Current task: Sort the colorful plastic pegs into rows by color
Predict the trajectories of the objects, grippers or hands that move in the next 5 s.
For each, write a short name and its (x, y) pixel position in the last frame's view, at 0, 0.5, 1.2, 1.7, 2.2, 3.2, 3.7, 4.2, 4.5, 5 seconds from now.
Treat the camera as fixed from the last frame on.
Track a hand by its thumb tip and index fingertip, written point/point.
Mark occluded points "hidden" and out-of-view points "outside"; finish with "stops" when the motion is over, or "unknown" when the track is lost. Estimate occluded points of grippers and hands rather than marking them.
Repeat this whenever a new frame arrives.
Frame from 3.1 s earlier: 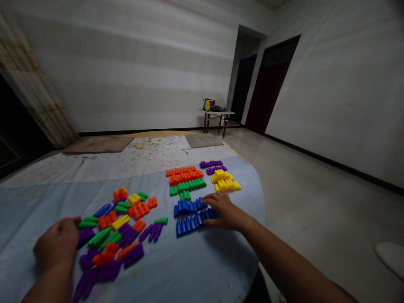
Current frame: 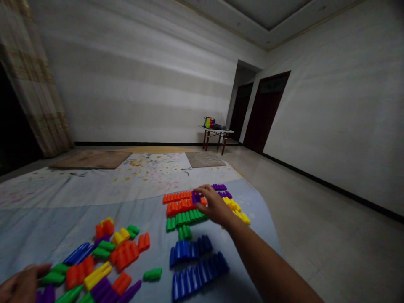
purple peg piece: (196, 198) (212, 185) hidden hidden hidden hidden hidden hidden hidden hidden
single green peg: (152, 274) (152, 274) (152, 274) (149, 279) (182, 219) hidden hidden hidden hidden hidden
purple double peg: (109, 297) (109, 297) (109, 297) (109, 297) (109, 297) (109, 297) (109, 297) (122, 267) (128, 257) (125, 257)
orange double peg: (122, 283) (122, 283) (122, 283) (122, 283) (122, 283) (122, 283) (126, 288) (138, 262) (143, 255) (150, 254)
right hand: (198, 205)/(192, 192) (213, 188)/(210, 184) (182, 215)/(174, 212) (154, 282)/(146, 275) (181, 220)/(182, 213) (158, 238)/(159, 231) (133, 289)/(122, 289) (145, 274)/(139, 258) (150, 263)/(144, 251) (157, 263)/(154, 248)

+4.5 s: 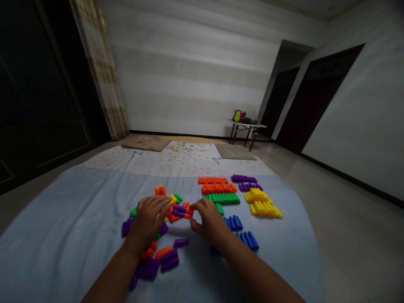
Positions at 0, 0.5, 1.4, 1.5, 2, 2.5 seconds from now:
purple double peg: (179, 211) (176, 211) (174, 224) stops
orange double peg: (189, 213) (193, 214) (190, 228) (191, 228) (208, 191) (224, 176)
left hand: (169, 209)/(173, 201) (173, 210)/(174, 209) (145, 201)/(149, 201) (134, 201)/(138, 200) (126, 203)/(132, 204) (123, 204)/(129, 207)
right hand: (194, 220)/(190, 210) (198, 221)/(196, 211) (191, 231)/(187, 227) (193, 232)/(186, 224) (213, 197)/(203, 187) (228, 179)/(222, 174)

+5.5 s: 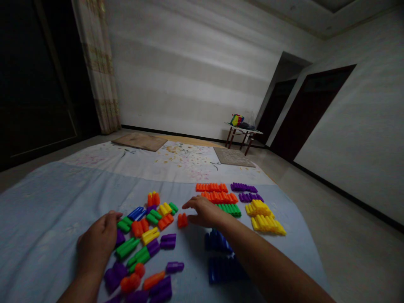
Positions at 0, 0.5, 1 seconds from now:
orange double peg: (182, 221) (182, 224) (200, 186)
right hand: (189, 218)/(183, 209) (183, 230)/(178, 219) (201, 191)/(197, 182)

